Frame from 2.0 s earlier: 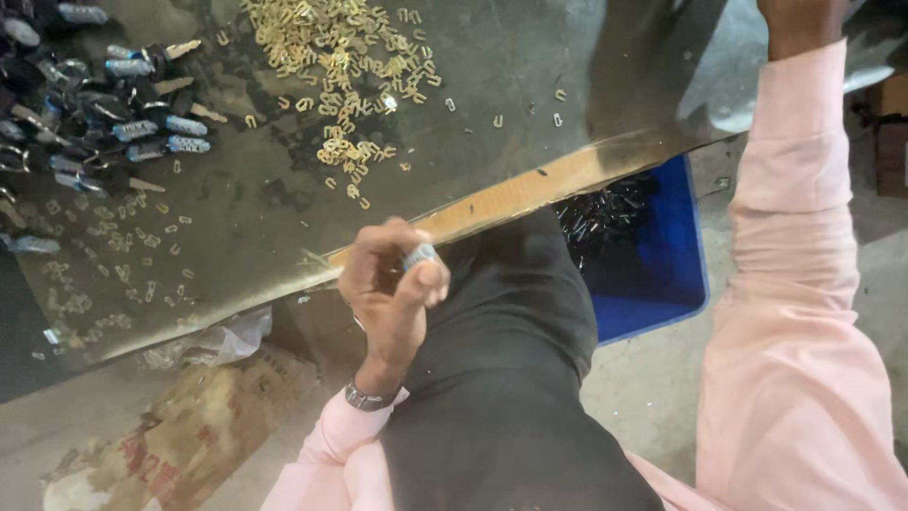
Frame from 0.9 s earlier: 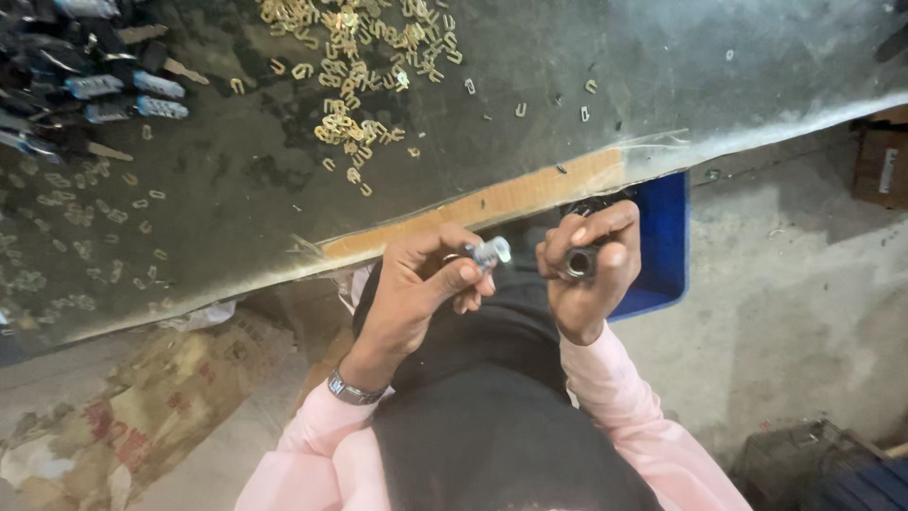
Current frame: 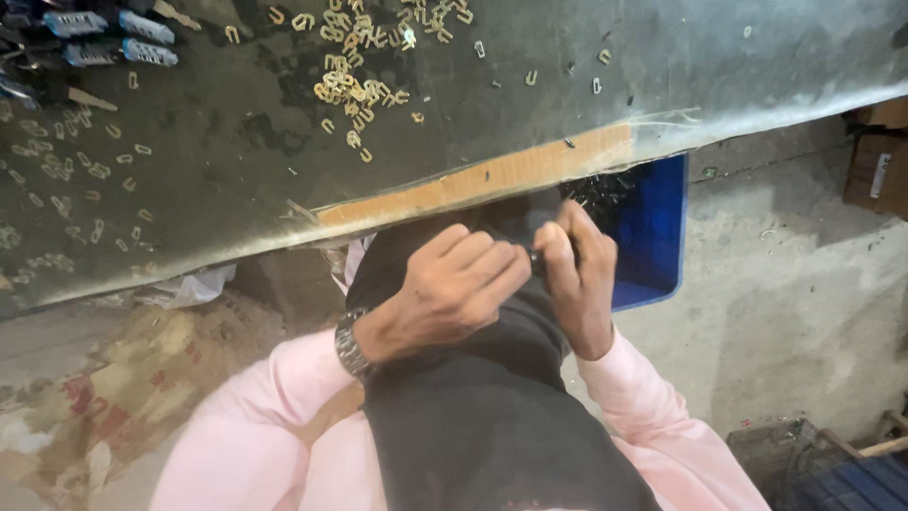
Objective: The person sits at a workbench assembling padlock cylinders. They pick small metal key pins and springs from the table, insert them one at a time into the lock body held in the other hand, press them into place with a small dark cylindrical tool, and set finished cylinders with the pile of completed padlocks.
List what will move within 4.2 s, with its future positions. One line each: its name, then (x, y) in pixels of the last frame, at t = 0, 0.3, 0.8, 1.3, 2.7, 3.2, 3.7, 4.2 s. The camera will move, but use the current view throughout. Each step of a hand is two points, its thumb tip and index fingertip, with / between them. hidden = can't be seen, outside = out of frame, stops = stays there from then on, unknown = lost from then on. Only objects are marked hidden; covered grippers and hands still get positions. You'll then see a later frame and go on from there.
silver lock cylinder with key: hidden hidden (113, 67) (448, 221) (483, 223) (489, 232) (452, 250) (408, 247)
left hand: (499, 272)/(515, 256) (517, 282)/(513, 249) (152, 96)/(158, 78) (415, 232)/(385, 192) (456, 223)/(450, 212) (472, 232)/(468, 206) (460, 262)/(455, 230) (400, 246)/(434, 214)
right hand: (552, 222)/(553, 243) (584, 234)/(583, 249) (589, 225)/(596, 204) (429, 239)/(423, 206) (488, 242)/(494, 221) (484, 250)/(492, 234) unknown

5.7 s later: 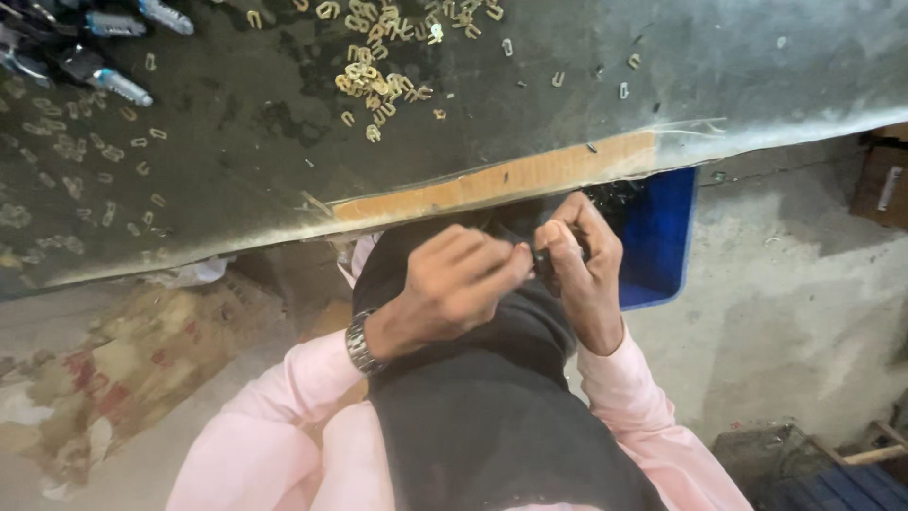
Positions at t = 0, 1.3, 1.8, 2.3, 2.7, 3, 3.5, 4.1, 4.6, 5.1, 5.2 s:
silver lock cylinder with key: (166, 16) (434, 202) (545, 218) (556, 202) (555, 203) (564, 195) (563, 197) (516, 230) (505, 250) (493, 256) (480, 255)
left hand: (515, 270)/(519, 262) (428, 237)/(404, 197) (357, 127)/(377, 56) (401, 161)/(443, 115) (380, 179)/(404, 131) (362, 185)/(388, 142) (349, 163)/(374, 112) (402, 210)/(374, 161) (411, 247)/(407, 240) (461, 263)/(454, 259) (459, 273)/(447, 269)
right hand: (548, 225)/(552, 244) (464, 235)/(478, 162) (524, 227)/(506, 209) (534, 208)/(523, 188) (530, 207)/(524, 181) (546, 208)/(536, 186) (574, 214)/(535, 198) (505, 244)/(503, 215) (488, 283)/(504, 252) (510, 264)/(492, 246) (498, 262)/(494, 253)

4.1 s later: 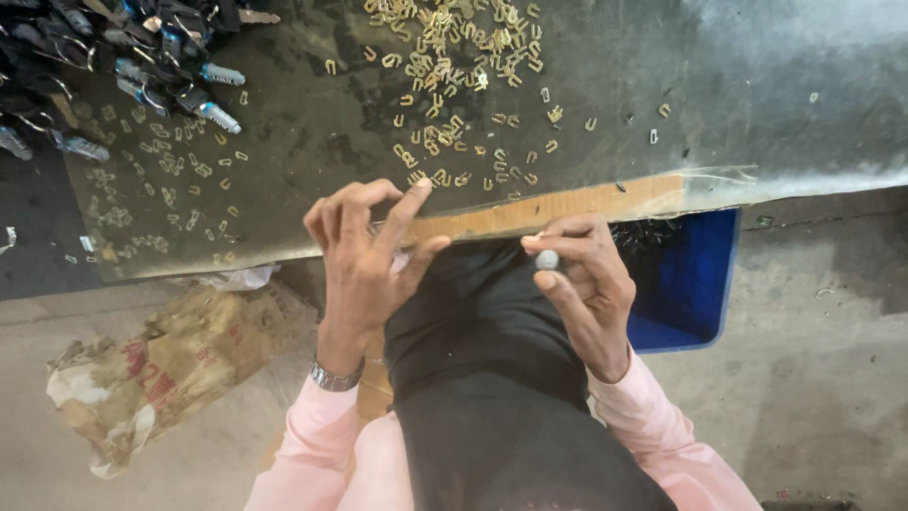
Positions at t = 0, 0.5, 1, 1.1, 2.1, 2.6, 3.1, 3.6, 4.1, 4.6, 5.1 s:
silver lock cylinder with key: (548, 260) (536, 277) (524, 280) (512, 278) (421, 316) (458, 285) (467, 284) (496, 279) (528, 288) (645, 280) hidden
black cylindrical lock housing: hidden hidden hidden hidden hidden hidden hidden (609, 265) (562, 291) (670, 283) hidden
silver lock cylinder with key: (221, 74) (221, 74) (221, 74) (221, 74) (221, 74) (221, 74) (221, 74) (221, 74) (221, 74) (221, 74) (196, 80)
left hand: (443, 235)/(421, 190) (448, 269)/(446, 262) (494, 286)/(487, 281) (491, 295)/(481, 290) (412, 319)/(417, 299) (469, 299)/(472, 271) (456, 282)/(492, 278) (488, 289)/(494, 288) (502, 295)/(502, 285) (391, 226)/(384, 197) (210, 75)/(205, 70)
right hand: (536, 272)/(536, 245) (517, 308)/(535, 280) (539, 291)/(523, 273) (528, 289)/(525, 280) (468, 316)/(473, 296) unknown

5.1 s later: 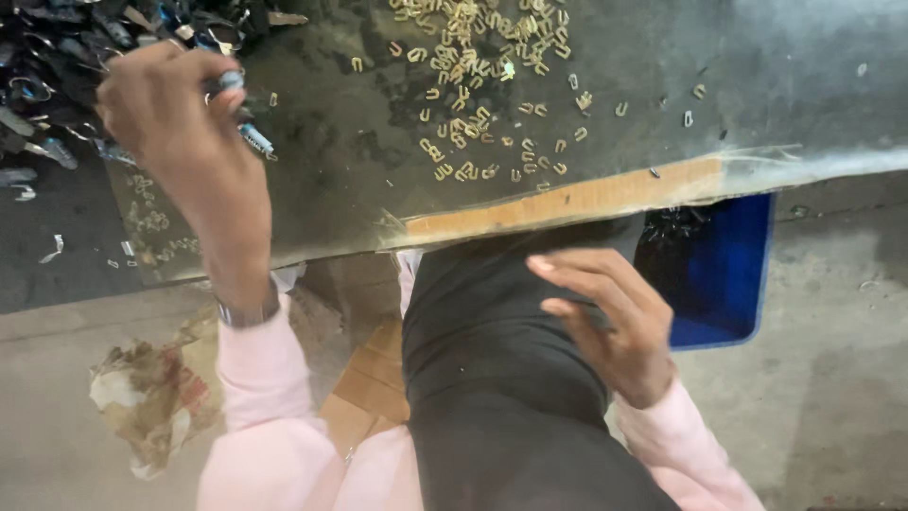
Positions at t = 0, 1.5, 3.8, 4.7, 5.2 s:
silver lock cylinder with key: (227, 81) (533, 262) (515, 279) (523, 264) (545, 274)
black cylindrical lock housing: hidden hidden (795, 48) (589, 274) (581, 280)
left hand: (240, 77)/(235, 71) (511, 259)/(507, 242) (510, 283)/(529, 247) (507, 270)/(515, 263) (530, 277)/(520, 261)
right hand: (541, 294)/(550, 261) (540, 276)/(541, 257) (823, 39)/(867, 41) (584, 288)/(604, 248) (592, 271)/(590, 266)

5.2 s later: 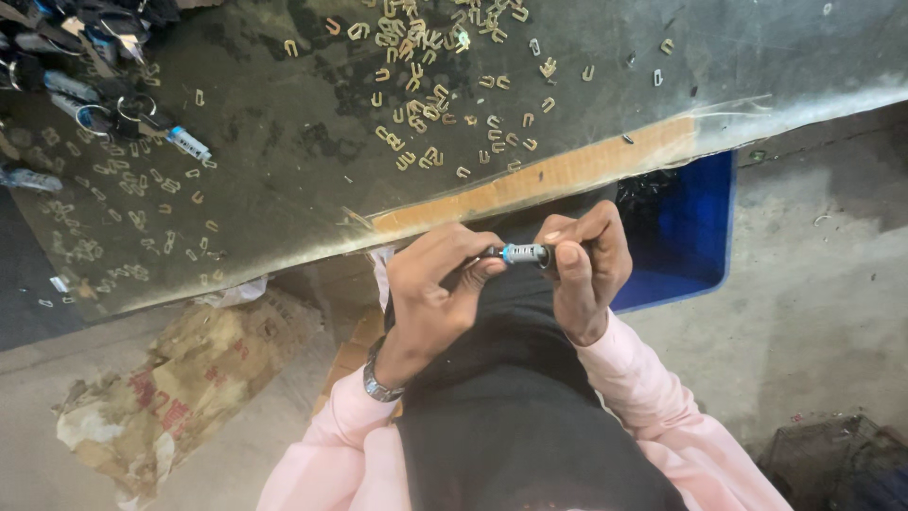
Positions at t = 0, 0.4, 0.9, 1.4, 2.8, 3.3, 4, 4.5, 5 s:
silver lock cylinder with key: (521, 254) (528, 274) (607, 266) hidden hidden hidden hidden hidden hidden
black cylindrical lock housing: (558, 255) (557, 272) (638, 264) hidden hidden hidden hidden hidden hidden
silver lock cylinder with key: (187, 142) (187, 142) (187, 142) (216, 149) (543, 233) (528, 239) (532, 257) (493, 266) (472, 216)
left hand: (505, 258)/(493, 243) (494, 297)/(504, 273) (455, 280)/(447, 230) (246, 154)/(211, 125) (494, 245)/(495, 223) (492, 251)/(480, 216) (521, 264)/(517, 242) (504, 269)/(495, 242) (446, 241)/(474, 195)
right hand: (568, 245)/(566, 239) (552, 244)/(565, 259) (632, 233)/(626, 241) (562, 255)/(566, 242) (557, 247)/(537, 229) (543, 258)/(531, 235) (529, 276)/(537, 257) unknown

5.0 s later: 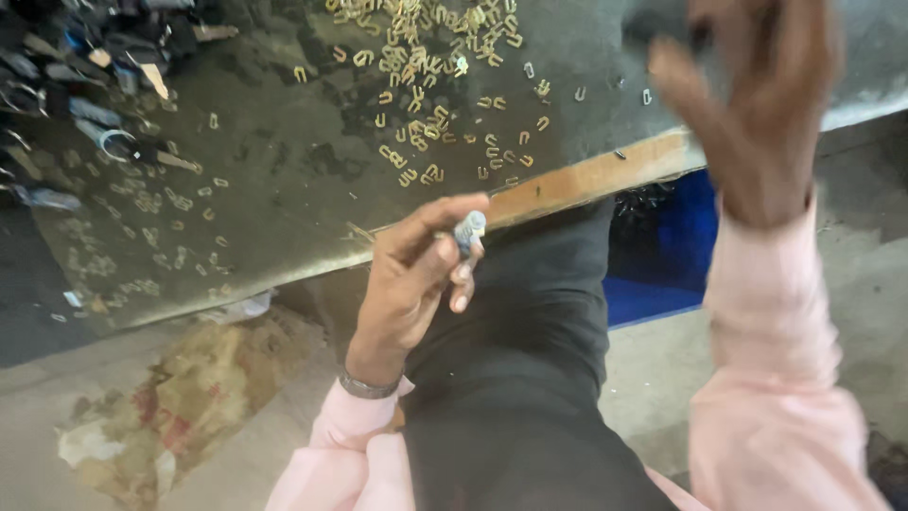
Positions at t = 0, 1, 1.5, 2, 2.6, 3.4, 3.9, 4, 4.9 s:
silver lock cylinder with key: (470, 230) (534, 281) (639, 259) hidden hidden hidden hidden hidden hidden
black cylindrical lock housing: (664, 31) (564, 279) (668, 260) hidden hidden hidden hidden hidden hidden
silver lock cylinder with key: hidden hidden hidden (185, 42) (485, 279) (508, 260) (516, 257) (513, 254) (524, 305)
left hand: (446, 254)/(472, 210) (509, 292)/(509, 278) (398, 257)/(389, 224) (198, 52)/(172, 20) (463, 251)/(435, 195) (468, 269)/(463, 255) (478, 261)/(476, 248) (480, 258)/(475, 246) (524, 305)/(522, 279)
right hand: (652, 81)/(707, 42) (569, 247)/(562, 267) (671, 226)/(667, 246) (619, 247)/(619, 220) (471, 285)/(456, 287) (506, 275)/(512, 253) (538, 258)/(506, 246) (536, 260)/(506, 246) (551, 297)/(545, 285)

